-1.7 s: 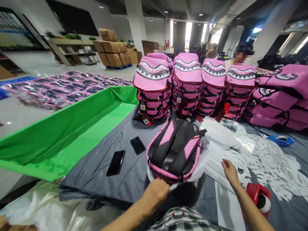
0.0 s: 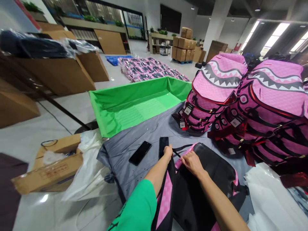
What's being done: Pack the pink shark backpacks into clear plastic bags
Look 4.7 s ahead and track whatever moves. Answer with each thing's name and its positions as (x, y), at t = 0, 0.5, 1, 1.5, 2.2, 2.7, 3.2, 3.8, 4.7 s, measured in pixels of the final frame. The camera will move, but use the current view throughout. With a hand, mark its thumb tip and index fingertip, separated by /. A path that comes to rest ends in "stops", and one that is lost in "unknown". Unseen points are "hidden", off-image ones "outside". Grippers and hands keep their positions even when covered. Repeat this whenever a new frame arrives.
pink shark backpack: (200, 189) (200, 204) (200, 201) (200, 194) (207, 202) (206, 175) (196, 191) (199, 191) (198, 195)
right hand: (181, 157)/(183, 162) (193, 153)/(193, 155) (243, 192)/(241, 196) (234, 191)/(234, 191) (256, 197)/(253, 195) (250, 181)/(252, 176) (213, 161)/(217, 157) (214, 171)/(222, 166) (212, 162)/(214, 161)

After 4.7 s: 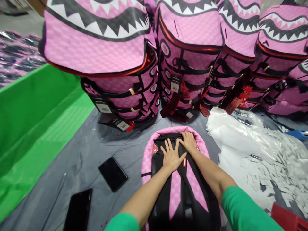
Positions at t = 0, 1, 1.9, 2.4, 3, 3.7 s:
pink shark backpack: (179, 180) (179, 171) (178, 176) (172, 165) (176, 165) (175, 188)
right hand: (178, 139)/(179, 135) (159, 139)/(154, 133) (165, 162)/(162, 148) (177, 178)/(174, 166) (179, 222)/(175, 219) (182, 206)/(175, 199)

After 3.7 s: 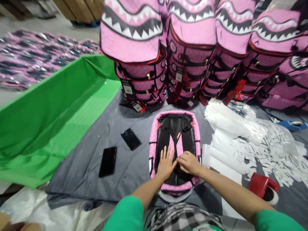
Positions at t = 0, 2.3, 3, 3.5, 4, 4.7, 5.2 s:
clear plastic bag: hidden hidden hidden hidden (230, 124) (230, 133) (237, 134)
stack of printed plastic bags: (238, 112) (238, 112) (227, 118) (225, 121) (230, 126) (230, 134) (230, 134)
white wrapping sheet: (224, 119) (220, 135) (221, 154) (221, 154) (221, 154) hidden hidden
right hand: (179, 160)/(175, 156) (229, 129)/(227, 128) (235, 120)/(236, 117) (232, 119)/(233, 114) (234, 137)/(229, 137) (211, 141)/(212, 142) (218, 127)/(217, 128)

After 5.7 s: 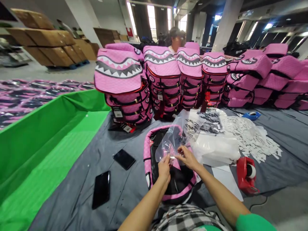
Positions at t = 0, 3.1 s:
pink shark backpack: (168, 164) (168, 154)
clear plastic bag: (180, 138) (166, 121)
left hand: (171, 153)/(171, 155) (143, 140)/(143, 145)
right hand: (175, 156)/(177, 154) (181, 132)/(179, 133)

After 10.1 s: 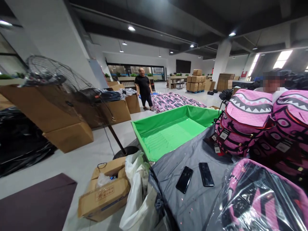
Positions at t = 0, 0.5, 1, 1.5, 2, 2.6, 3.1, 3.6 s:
clear plastic bag: (257, 202) (257, 202) (257, 202) outside outside outside outside outside

